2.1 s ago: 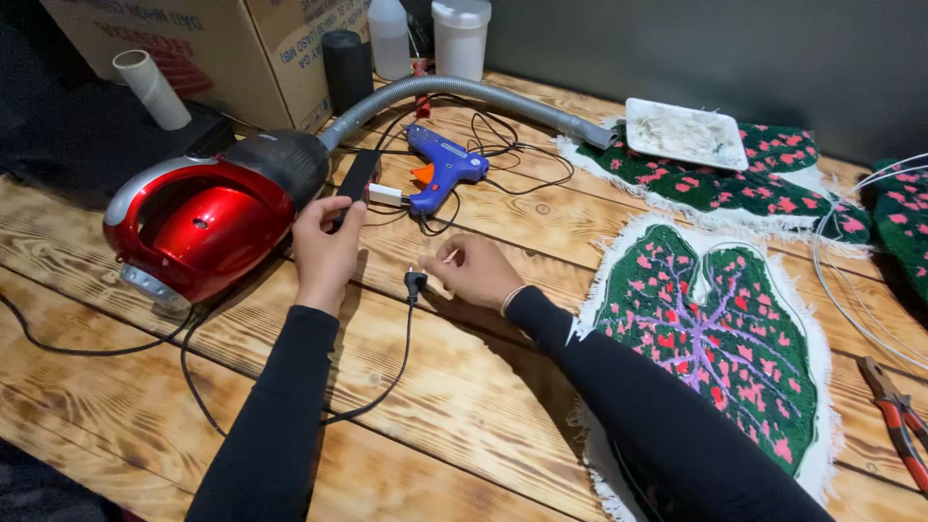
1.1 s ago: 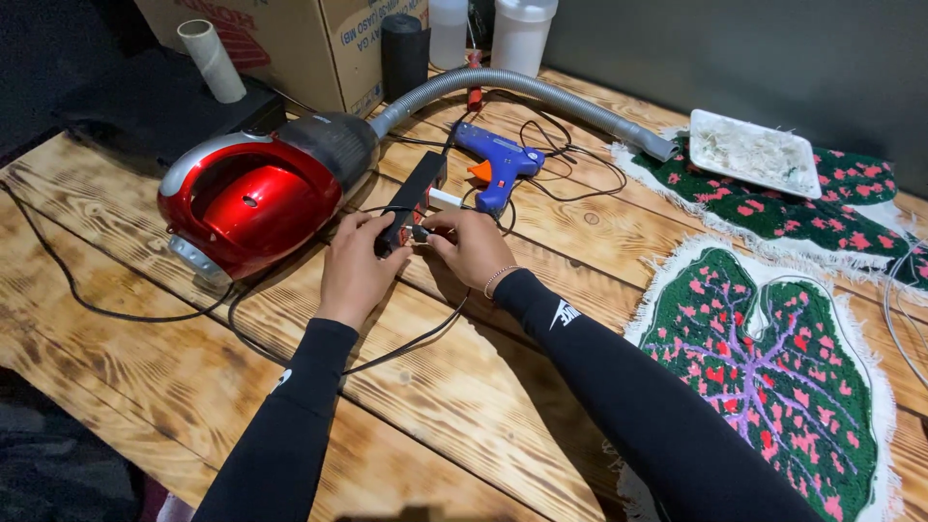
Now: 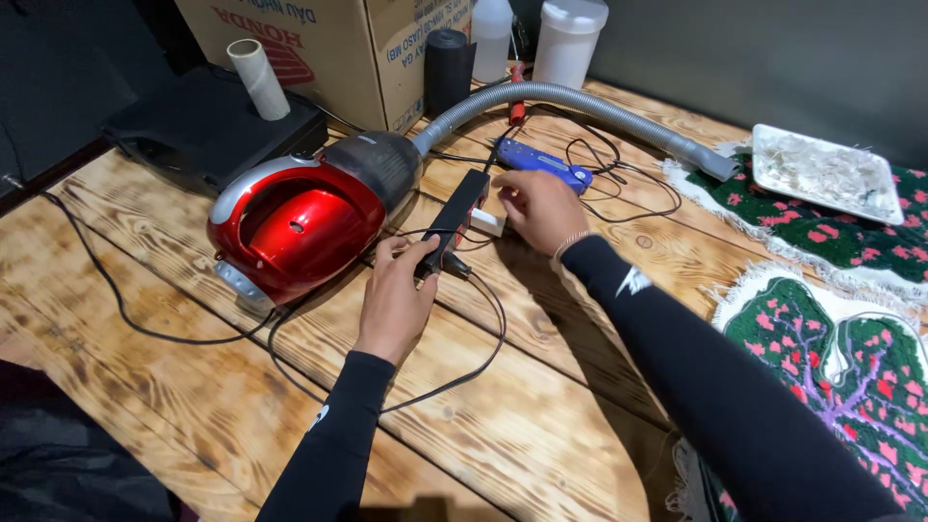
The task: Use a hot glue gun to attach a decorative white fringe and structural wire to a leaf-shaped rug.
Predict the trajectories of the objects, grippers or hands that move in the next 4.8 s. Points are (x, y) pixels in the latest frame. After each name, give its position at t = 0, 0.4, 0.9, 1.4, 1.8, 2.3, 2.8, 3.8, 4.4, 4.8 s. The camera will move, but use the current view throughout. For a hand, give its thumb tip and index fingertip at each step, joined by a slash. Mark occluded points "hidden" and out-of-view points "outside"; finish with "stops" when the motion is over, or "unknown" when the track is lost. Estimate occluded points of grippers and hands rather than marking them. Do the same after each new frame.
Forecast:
black power strip: (452, 222) (451, 225) (453, 224) (461, 205) (462, 208) (462, 211) (422, 236) (455, 241) stops
blue hot glue gun: (545, 167) (545, 167) (545, 167) (545, 167) (540, 166) (590, 181) (821, 164) (849, 192) (840, 206) (911, 192)
left hand: (436, 277)/(432, 239) (434, 280)/(432, 240) (435, 273)/(428, 234) (460, 208)/(463, 207) (463, 205)/(461, 216) (464, 211)/(460, 205) (423, 214)/(425, 214) (380, 310)/(373, 302) (363, 268)/(390, 280) (397, 327)/(395, 289)
right hand: (500, 194)/(498, 187) (489, 199)/(469, 175) (493, 200)/(488, 182) (489, 229)/(492, 219) (519, 177)/(531, 176) (597, 179)/(598, 188) (789, 217)/(741, 202) (803, 226)/(769, 219) (797, 235)/(782, 231) (879, 222)/(854, 216)

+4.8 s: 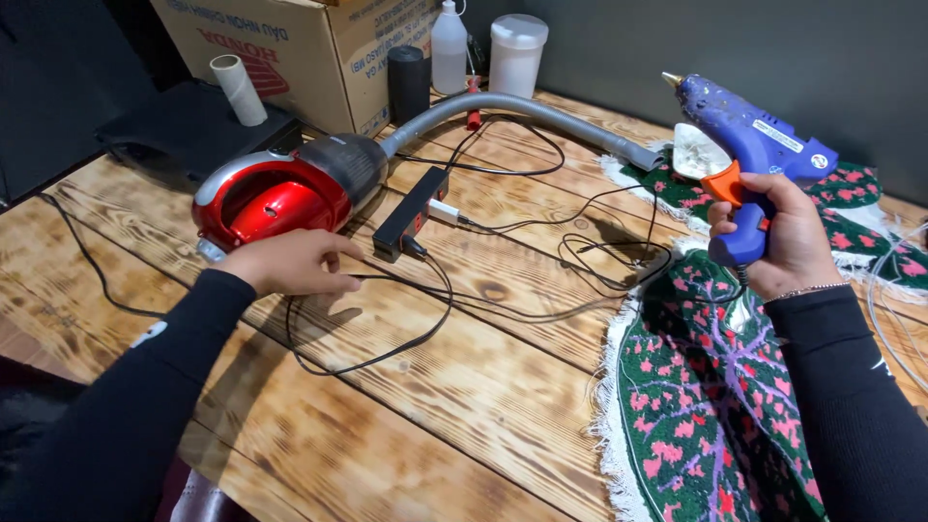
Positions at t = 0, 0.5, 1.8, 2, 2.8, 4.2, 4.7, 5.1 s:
blue hot glue gun: (754, 145) (762, 205) outside outside (924, 430) outside outside outside
fringed green leaf rug with purple veins: (718, 374) (718, 374) (718, 374) (718, 374) (718, 374) (697, 414) (650, 365) (667, 367)
thin black charging cable: (606, 235) (606, 235) (606, 235) (606, 235) (555, 244) (469, 144) stops
leaf-shaped white wire frame: (733, 333) (733, 333) (733, 333) (733, 333) (733, 333) (709, 330) (621, 291) (635, 323)
left hand: (357, 286)/(357, 256) (590, 264)/(590, 260) (692, 339)/(686, 331) (678, 307)/(670, 296) (553, 254)/(559, 251) (653, 272)/(642, 278) (550, 270)/(561, 266) (557, 333)/(556, 323)
right hand: (750, 178)/(736, 177) (751, 243)/(709, 236) outside/(878, 432) outside/(867, 441) outside/(874, 443) outside/(925, 484) outside/(919, 444) outside/(875, 425)

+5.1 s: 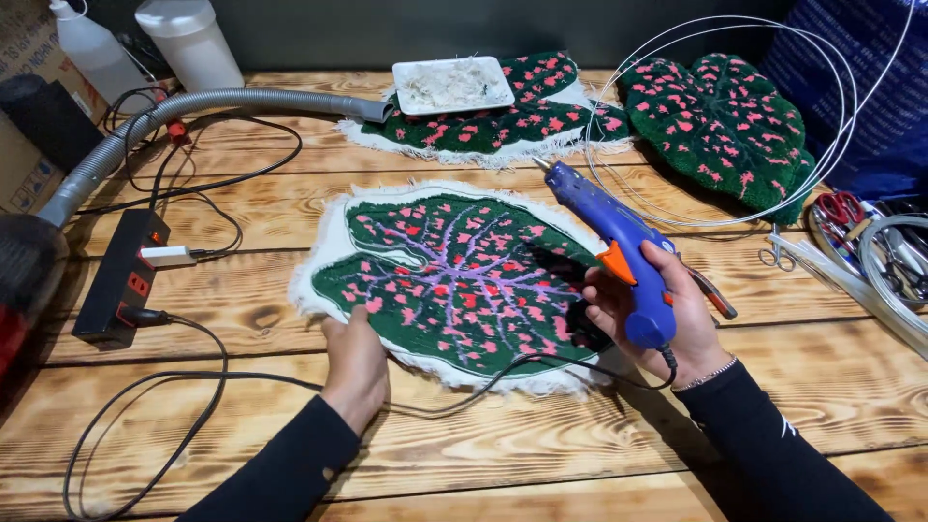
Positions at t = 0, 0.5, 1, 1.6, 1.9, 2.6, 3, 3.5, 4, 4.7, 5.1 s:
blue hot glue gun: (621, 233) (614, 248) (605, 245) (576, 250) (555, 245) stops
fringed green leaf rug with purple veins: (464, 287) (499, 290) stops
leaf-shaped white wire frame: (423, 262) (452, 285) (451, 281) (450, 280) (452, 283) (451, 282) (446, 282) stops
left hand: (364, 305)/(362, 296) (390, 325)/(383, 335) (383, 267)/(379, 248) (390, 269)/(386, 249) (393, 270)/(386, 251) (393, 264)/(383, 248) (389, 267)/(382, 250) (382, 293)/(384, 284) (378, 308)/(378, 302) (348, 318)/(356, 292) (349, 324)/(354, 313)
right hand: (655, 241)/(606, 258) (638, 250)/(600, 262) (629, 254)/(590, 264) (598, 259)/(617, 292) (518, 273)/(523, 265) (455, 288)/(452, 281) (456, 291)/(446, 281) stops

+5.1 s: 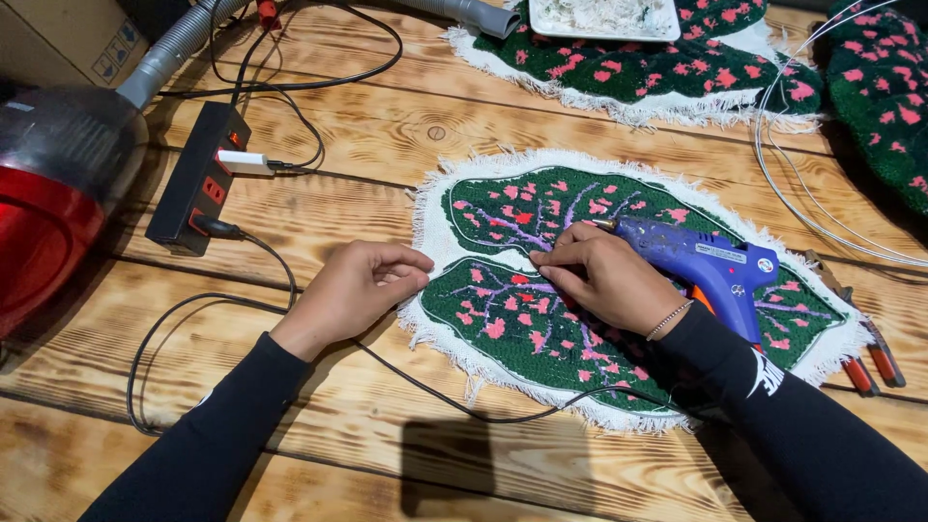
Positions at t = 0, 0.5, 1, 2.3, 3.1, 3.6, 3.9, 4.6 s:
left hand: (423, 285)/(429, 272) (426, 285)/(432, 272) (458, 251)/(463, 235) (470, 260)/(473, 247) (454, 265)/(463, 255) (454, 271)/(462, 260) (455, 268)/(467, 243) (462, 272)/(464, 254)

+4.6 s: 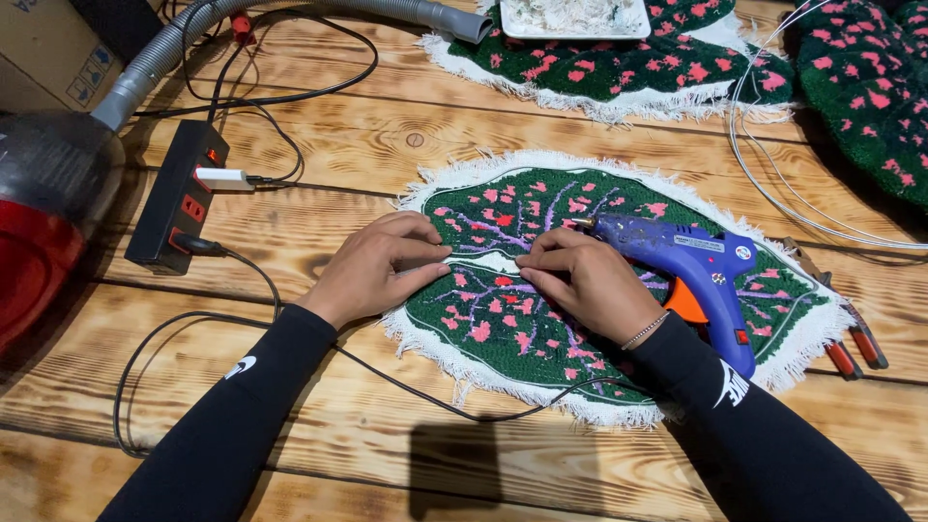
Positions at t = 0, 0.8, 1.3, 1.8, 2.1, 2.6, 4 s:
left hand: (443, 273)/(444, 255) (442, 270)/(439, 252) (438, 270)/(438, 237) (439, 271)/(460, 251) (428, 260)/(446, 243) (443, 270)/(458, 255) (479, 308)/(507, 273)
right hand: (527, 278)/(523, 267) (521, 277)/(523, 267) (522, 278)/(523, 268) (519, 279)/(520, 268) (518, 279)/(521, 271) (519, 281)/(520, 271) (630, 265)/(621, 244)

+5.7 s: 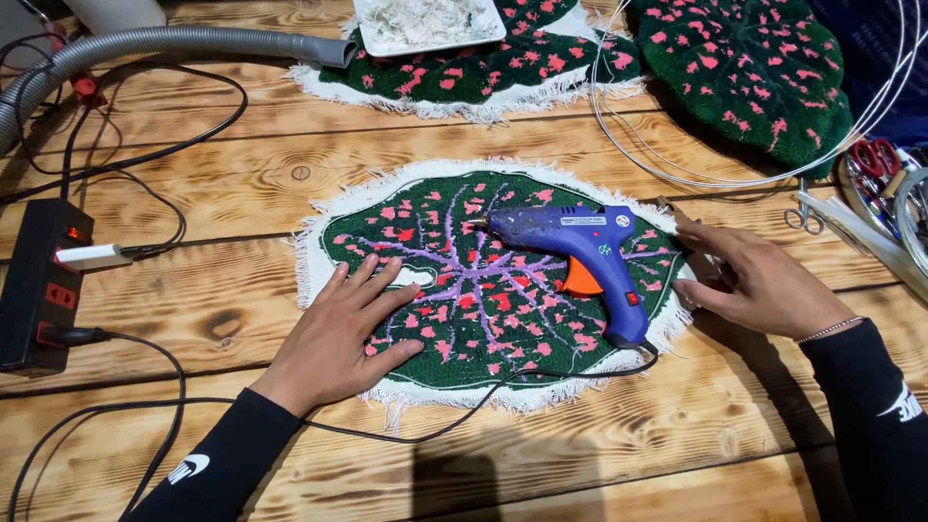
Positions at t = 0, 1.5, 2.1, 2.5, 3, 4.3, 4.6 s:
blue hot glue gun: (577, 239) (577, 239) (577, 239) (576, 234) (567, 222) (551, 248) (542, 253)
left hand: (419, 349)/(415, 290) (422, 348)/(417, 289) (422, 346)/(417, 287) (421, 348)/(415, 290) (418, 351)/(412, 291) (419, 356)/(388, 267) (419, 357)/(387, 264)
right hand: (680, 286)/(681, 230) (686, 275)/(685, 261) (658, 255)/(670, 250) (604, 283)/(621, 283) (610, 256)/(604, 270) (594, 250)/(573, 287) (582, 256)/(570, 294)

